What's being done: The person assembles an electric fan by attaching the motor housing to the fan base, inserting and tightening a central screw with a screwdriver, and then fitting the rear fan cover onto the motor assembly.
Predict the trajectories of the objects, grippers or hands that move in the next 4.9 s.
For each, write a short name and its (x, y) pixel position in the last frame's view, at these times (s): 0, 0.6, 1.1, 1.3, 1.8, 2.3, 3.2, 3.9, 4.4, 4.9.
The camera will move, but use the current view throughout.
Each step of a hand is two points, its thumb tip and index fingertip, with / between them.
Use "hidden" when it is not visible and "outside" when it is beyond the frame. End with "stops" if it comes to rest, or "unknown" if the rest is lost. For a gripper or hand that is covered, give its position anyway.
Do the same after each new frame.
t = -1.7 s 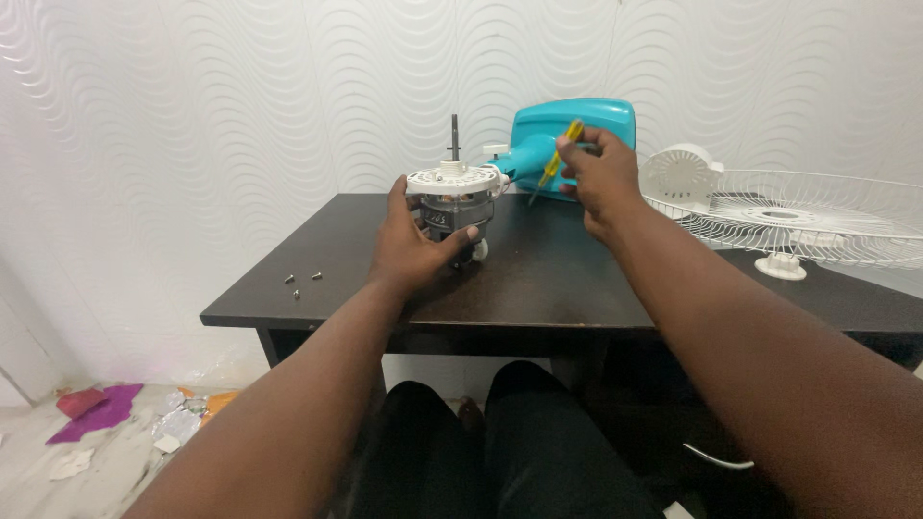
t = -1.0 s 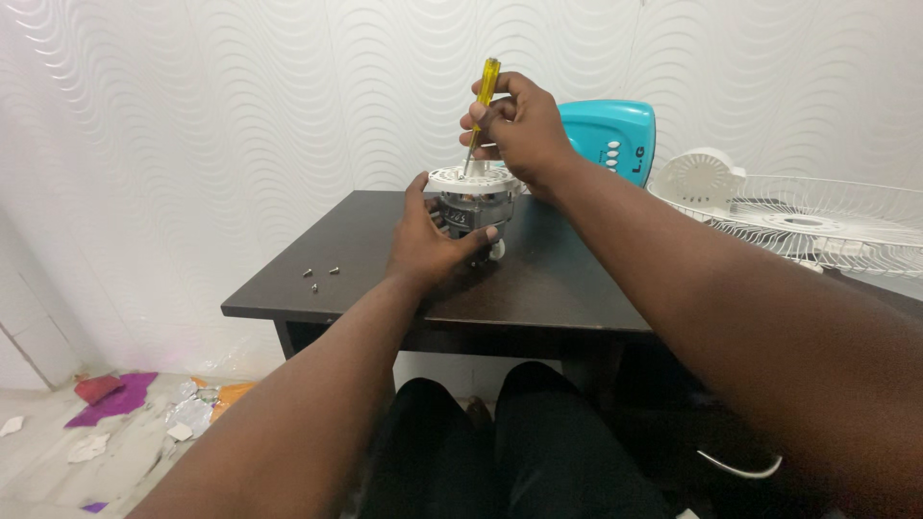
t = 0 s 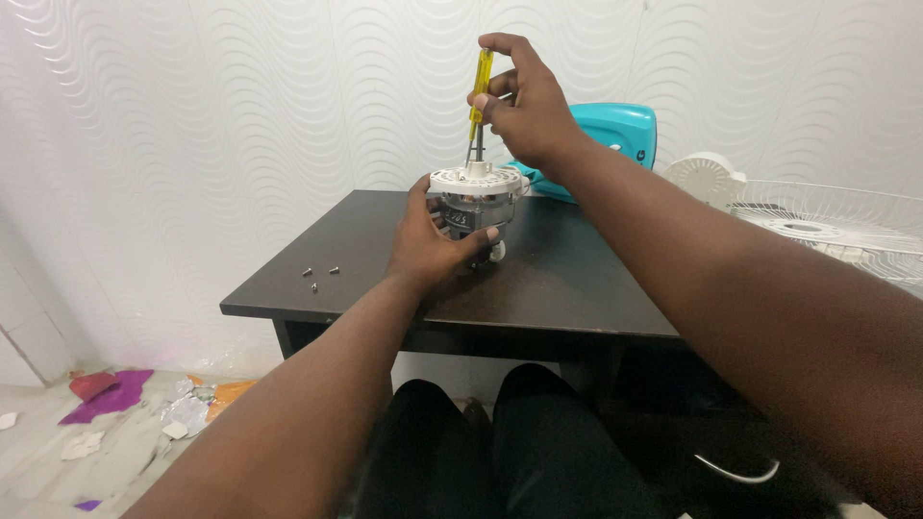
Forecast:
right hand: (477, 104)/(483, 42) (479, 110)/(483, 52) (474, 114)/(474, 54) (465, 106)/(463, 54) (454, 67)/(439, 41) (466, 80)/(465, 65) (465, 90)/(460, 57) (466, 85)/(463, 57) (462, 89)/(461, 69) (463, 91)/(450, 41)

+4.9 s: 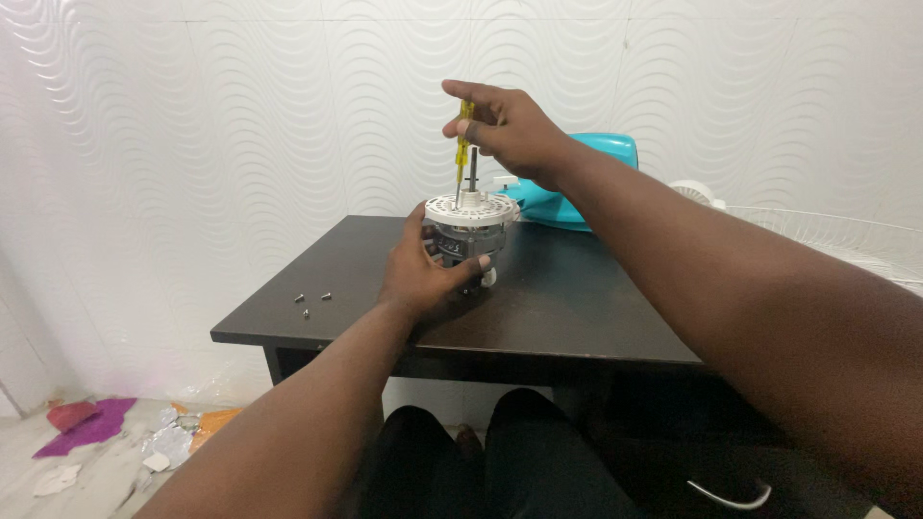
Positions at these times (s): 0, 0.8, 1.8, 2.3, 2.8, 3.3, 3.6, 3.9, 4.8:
yellow-handled screwdriver: (461, 150) (464, 148) (466, 144) (517, 124) (561, 185) (536, 227) (522, 232) stops
fan motor with white slotted cover: (469, 232) (469, 233) (469, 233) (464, 227) (468, 228) (467, 230) (467, 232) (468, 233) (456, 249)
left hand: (486, 263)/(425, 202) (486, 262)/(428, 203) (484, 261)/(424, 205) (470, 264)/(419, 196) (468, 270)/(437, 210) (466, 275)/(434, 212) (462, 275)/(436, 209) (449, 270)/(431, 200) (347, 291)/(335, 290)
right hand: (454, 126)/(441, 80) (453, 147)/(451, 105) (455, 150)/(457, 155) (515, 114)/(506, 120) (528, 189)/(540, 195) (500, 233)/(511, 238) (484, 249)/(499, 234) (480, 253)/(497, 227) (474, 264)/(493, 239)

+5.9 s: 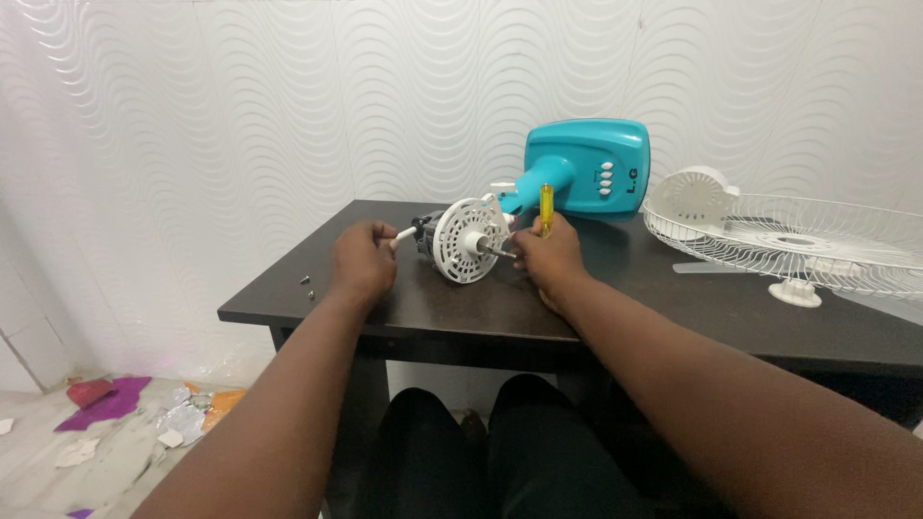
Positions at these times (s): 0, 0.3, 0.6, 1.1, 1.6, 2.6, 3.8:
yellow-handled screwdriver: (547, 215) (525, 221) (523, 226) (517, 226) (522, 223) (527, 220) (525, 215)
fan motor with white slotted cover: (463, 239) (466, 241) (474, 248) (480, 256) (484, 257) (469, 243) (471, 228)
small metal screw: hidden (433, 212) (483, 209) hidden hidden hidden hidden
left hand: (394, 245)/(394, 238) (436, 216)/(438, 194) (474, 225)/(487, 189) (484, 229)/(497, 193) (484, 235)/(506, 203) (438, 209)/(443, 241) (452, 199)/(467, 239)
right hand: (515, 235)/(531, 231) (501, 223)/(507, 241) (492, 229)/(493, 229) (493, 230)/(490, 236) (495, 230)/(491, 233) (514, 224)/(509, 234) (512, 220)/(520, 216)

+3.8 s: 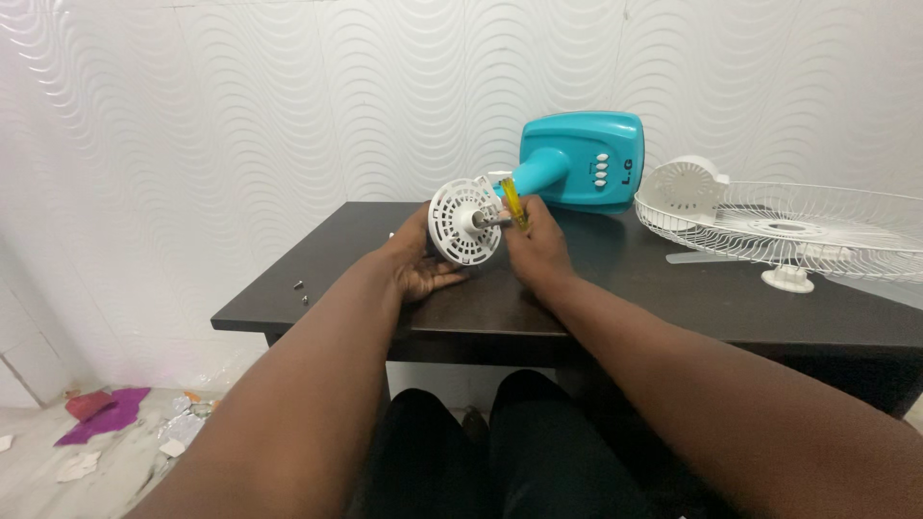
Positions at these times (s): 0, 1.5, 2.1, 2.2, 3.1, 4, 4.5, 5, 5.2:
yellow-handled screwdriver: (516, 209) (491, 187) (476, 185) (476, 185) (495, 165) (528, 223) (518, 224) (510, 216) (499, 213)
right hand: (503, 214)/(511, 210) (479, 209)/(481, 213) (467, 206)/(473, 207) (468, 207)/(474, 206) (488, 174)/(489, 197) (515, 220)/(522, 216) (513, 229)/(517, 219) (500, 226)/(502, 208) (501, 201)/(515, 205)

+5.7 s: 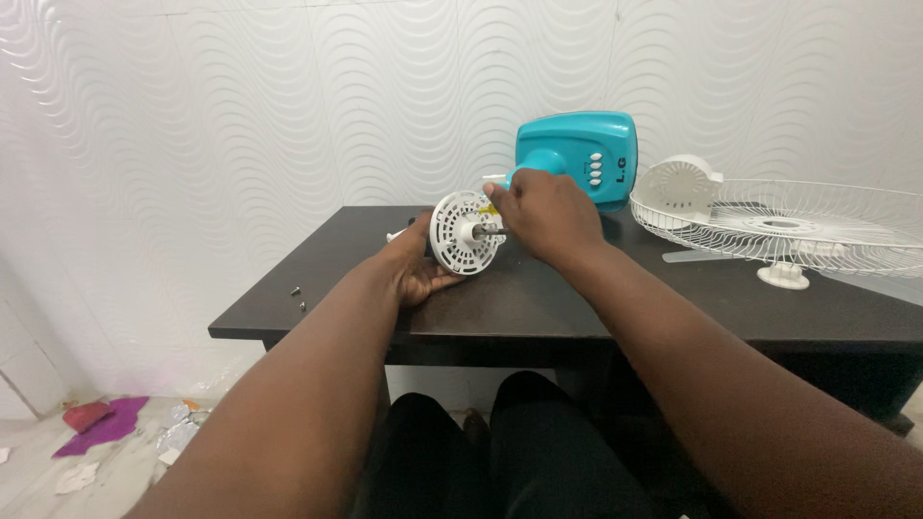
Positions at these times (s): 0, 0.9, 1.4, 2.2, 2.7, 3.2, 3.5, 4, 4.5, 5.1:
yellow-handled screwdriver: (490, 211) (483, 209) (490, 210) (500, 209) (499, 206) (494, 208) (496, 212) (534, 200) (540, 229) (504, 217)
right hand: (494, 195)/(521, 211) (486, 205)/(514, 216) (494, 197)/(520, 214) (486, 213)/(507, 206) (488, 214)/(511, 212) (488, 213)/(510, 215) (482, 215)/(499, 201) (533, 197)/(529, 238) (528, 211)/(509, 229) (513, 211)/(514, 225)

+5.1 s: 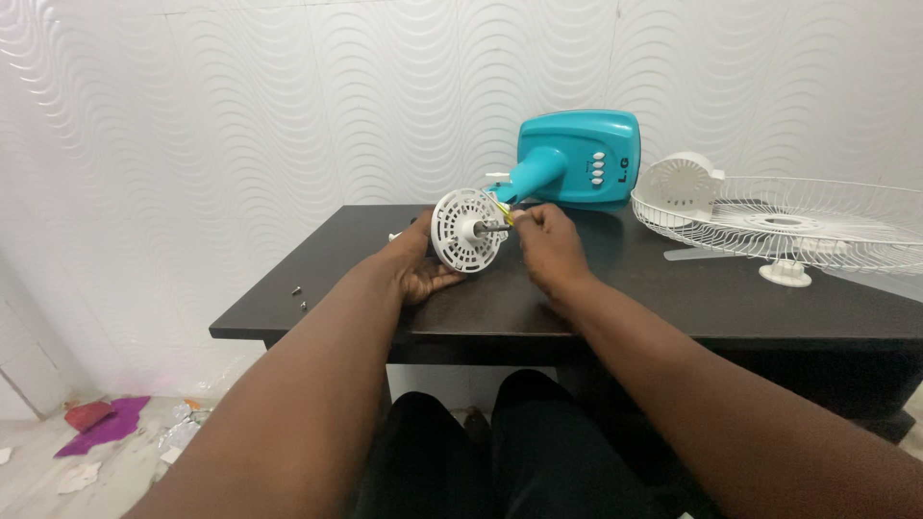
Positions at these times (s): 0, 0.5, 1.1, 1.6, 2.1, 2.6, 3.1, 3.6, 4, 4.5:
left hand: (444, 206)/(458, 235) (440, 202)/(455, 235) (442, 204)/(459, 235) (443, 204)/(457, 233) (440, 201)/(456, 231) (426, 194)/(450, 228) (422, 201)/(443, 232) (428, 201)/(445, 236) (336, 248)/(312, 251) (320, 269)/(296, 272)
right hand: (515, 210)/(516, 223) (501, 213)/(510, 209) (493, 206)/(504, 209) (498, 213)/(509, 213) (527, 199)/(518, 228) (509, 206)/(490, 231) (468, 236)/(491, 247) (475, 217)/(486, 244) stops

